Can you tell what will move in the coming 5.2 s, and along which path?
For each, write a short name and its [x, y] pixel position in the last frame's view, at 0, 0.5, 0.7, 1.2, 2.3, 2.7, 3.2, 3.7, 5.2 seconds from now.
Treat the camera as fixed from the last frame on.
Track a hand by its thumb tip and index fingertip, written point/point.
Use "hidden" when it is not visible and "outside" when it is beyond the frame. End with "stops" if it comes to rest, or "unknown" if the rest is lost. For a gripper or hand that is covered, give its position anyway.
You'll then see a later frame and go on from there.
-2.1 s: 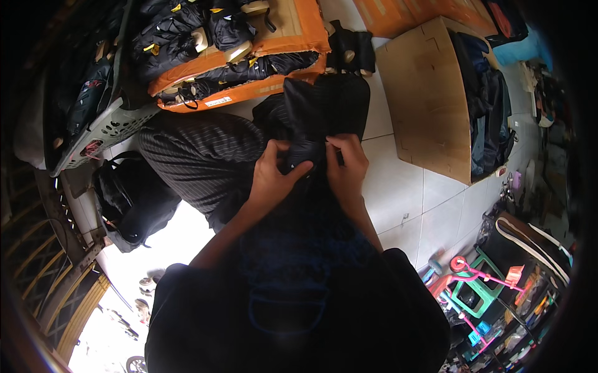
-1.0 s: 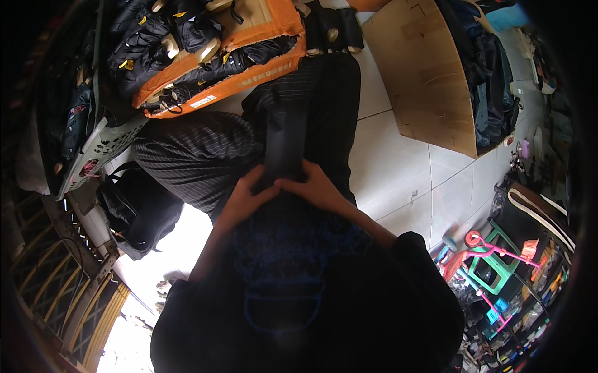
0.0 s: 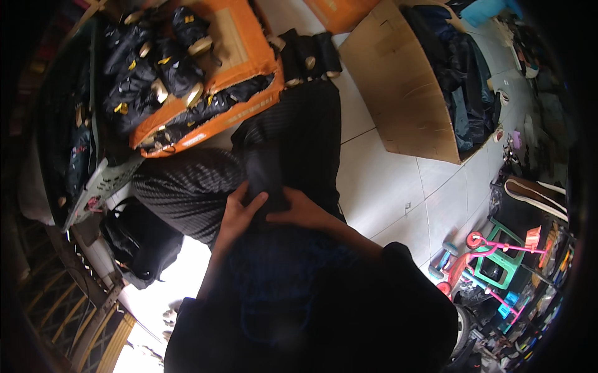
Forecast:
folded umbrella in black sleeve: [265, 179] [329, 64] [313, 50] [322, 51] stops
black folded umbrella with wooden handle: [190, 28] [190, 28] [190, 28] [190, 28] [190, 28] [190, 28] [190, 28] [217, 20] [324, 173]
black umbrella sleeve: hidden hidden hidden [434, 31] [440, 49] [300, 106] [219, 158] [206, 165] [284, 127]
left hand: [265, 195]/[260, 180] [287, 141]/[290, 128] [274, 142]/[279, 136] [283, 143]/[288, 139] [281, 135]/[287, 122] [271, 118]/[272, 119] [219, 155]/[219, 151] [188, 155]/[197, 144] [290, 155]/[291, 152]
right hand: [268, 220]/[267, 195] [322, 82]/[332, 76] [312, 61]/[324, 56] [430, 54]/[433, 44] [464, 68]/[471, 65] [332, 71]/[340, 61] [205, 52]/[206, 52] [204, 23]/[210, 19] [314, 166]/[310, 143]

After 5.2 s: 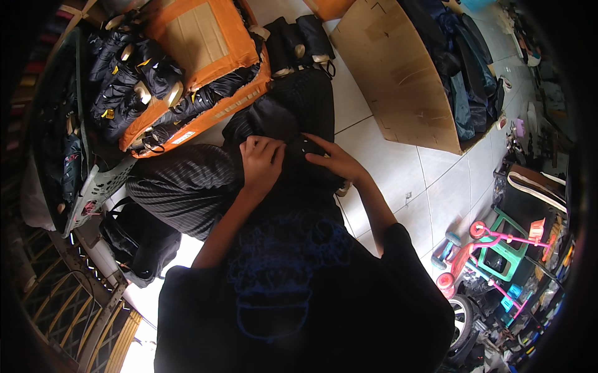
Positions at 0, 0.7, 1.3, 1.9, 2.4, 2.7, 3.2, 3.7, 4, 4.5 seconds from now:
black folded umbrella with wooden handle: [318, 165] [306, 155] [301, 149] [326, 184] [309, 169] [300, 166] [290, 161] [279, 153] [275, 170] [279, 171]
black umbrella sleeve: [273, 119] [267, 119] [257, 116] [260, 132] [257, 131] [252, 134] [250, 130] [246, 124] [250, 122] [261, 122]
left hand: [282, 147]/[282, 144] [281, 142]/[278, 137] [279, 144]/[269, 133] [278, 165]/[269, 146] [269, 157]/[268, 154] [263, 157]/[264, 152] [267, 154]/[267, 147] [235, 137]/[239, 133] [254, 134]/[259, 131] [258, 141]/[250, 128]
right hand: [307, 158]/[303, 134] [295, 157]/[302, 131] [291, 151]/[301, 125] [314, 184]/[301, 161] [298, 164]/[287, 143] [292, 170]/[286, 141] [286, 167]/[285, 130] [270, 161]/[281, 126] [264, 162]/[280, 139] [269, 164]/[286, 143]

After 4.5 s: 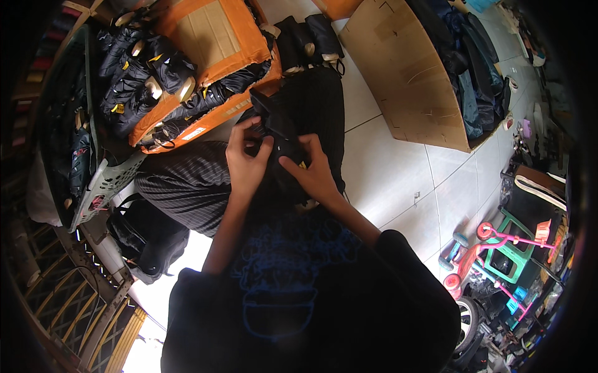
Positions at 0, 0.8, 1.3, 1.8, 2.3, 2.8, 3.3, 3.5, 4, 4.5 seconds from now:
black folded umbrella with wooden handle: [291, 168] [292, 165] [292, 157] [289, 169] [283, 179] [295, 188] [298, 190] stops
black umbrella sleeve: [273, 118] [276, 110] [287, 111] [272, 111] [262, 129] [285, 139] [297, 140] [302, 146] [302, 159] [303, 160]
left hand: [270, 137]/[262, 124] [257, 134]/[257, 127] [264, 152]/[260, 144] [265, 153]/[269, 146] [261, 157]/[254, 146] [290, 180]/[283, 166] [299, 188]/[290, 171] [299, 195]/[289, 179] [297, 202]/[294, 196] [293, 203]/[286, 191]
right hand: [281, 160]/[297, 140] [285, 152]/[296, 132] [280, 155]/[299, 133] [280, 158]/[300, 137] [284, 166]/[293, 151] [300, 164]/[299, 169] [298, 187]/[308, 175] [304, 183]/[307, 172] [303, 207]/[305, 187] [300, 195]/[300, 180]

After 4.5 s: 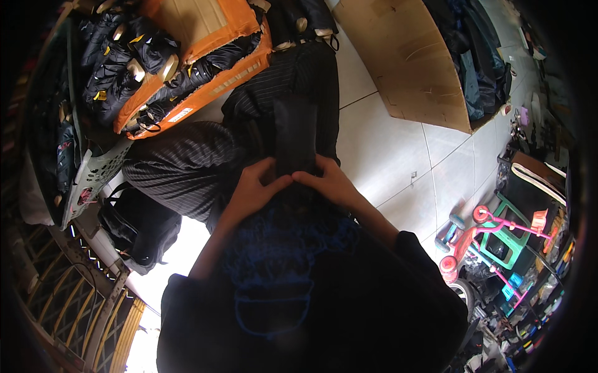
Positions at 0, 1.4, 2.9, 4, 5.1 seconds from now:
black folded umbrella with wooden handle: [296, 170] [300, 13] [309, 6] stops
black umbrella sleeve: [295, 138] [300, 7] [306, 2] stops
black folded umbrella with wooden handle: [156, 48] [156, 48] [156, 48] [281, 121] hidden
black umbrella sleeve: hidden hidden [180, 124] [200, 51] [195, 45]
left hand: [287, 184]/[279, 172] [256, 141]/[259, 130] [163, 128]/[190, 104] [169, 50]/[197, 37] [203, 85]/[204, 70]
right hand: [293, 175]/[293, 160] [303, 10]/[315, 6] [173, 47]/[170, 38] [293, 118]/[240, 84] unknown

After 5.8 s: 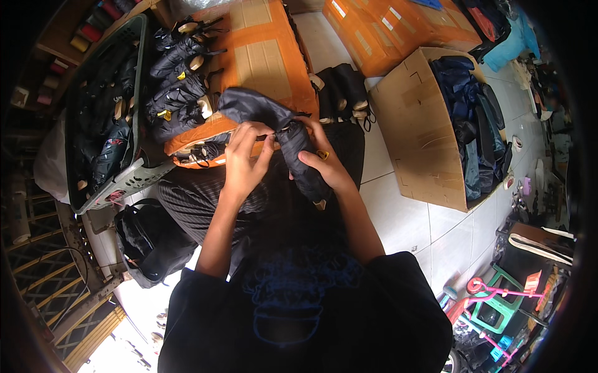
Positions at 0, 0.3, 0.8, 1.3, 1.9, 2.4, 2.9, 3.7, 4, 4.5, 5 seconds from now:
black folded umbrella with wooden handle: [303, 164] [306, 166] [302, 170] [301, 169] [294, 172] [283, 232] [277, 233] [286, 237] [274, 239] [269, 247] [273, 251]
black umbrella sleeve: [254, 107] [249, 114] [275, 104] [286, 109] [279, 111] [281, 180] [273, 200] [285, 208] [269, 213] [263, 229] [272, 237]
left hand: [269, 139]/[268, 134] [272, 147]/[273, 141] [273, 144]/[274, 141] [273, 144]/[277, 127] [269, 149]/[267, 138] [264, 208]/[268, 201] [263, 239]/[265, 233] [268, 257]/[266, 245] [261, 245]/[262, 224] [279, 261]/[284, 245] [283, 276]/[277, 257]
right hand: [297, 155]/[298, 113] [293, 156]/[299, 116] [282, 158]/[303, 129] [283, 155]/[304, 133] [300, 142]/[306, 137] [288, 202]/[293, 202] [278, 235]/[281, 227] [277, 241]/[277, 229] [266, 251]/[266, 236] [286, 271]/[283, 248] [271, 279]/[257, 254]

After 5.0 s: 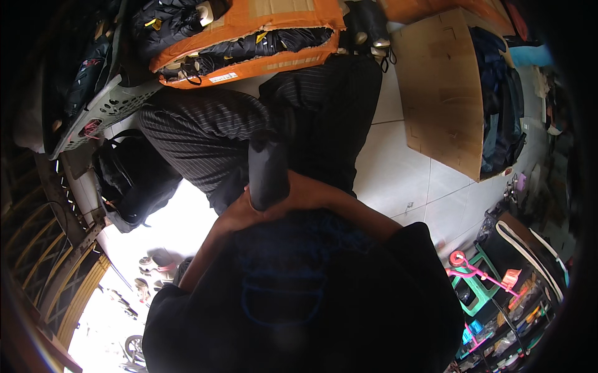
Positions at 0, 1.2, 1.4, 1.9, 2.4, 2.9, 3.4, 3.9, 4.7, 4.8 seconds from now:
black folded umbrella with wooden handle: [269, 186] [284, 129] [279, 129] [275, 119] [278, 130] [277, 133] [270, 133] [267, 130] [270, 127] [271, 127]
black umbrella sleeve: [268, 170] [283, 109] [280, 111] [268, 104] [270, 116] [268, 118] [263, 117] stops
left hand: [278, 216]/[270, 193] [279, 150]/[273, 142] [268, 144]/[263, 139] [269, 136]/[265, 130] [267, 136]/[265, 128] [270, 140]/[267, 138] [262, 142]/[263, 134] [271, 144]/[273, 137] [272, 145]/[272, 140] [276, 146]/[277, 144]
right hand: [266, 220]/[250, 189] [284, 115]/[275, 114] [275, 120]/[277, 113] [280, 138]/[282, 110] [282, 143]/[283, 125] [281, 137]/[282, 128] [277, 144]/[280, 121] [280, 141]/[280, 123] [282, 140]/[279, 130] [285, 141]/[283, 127]

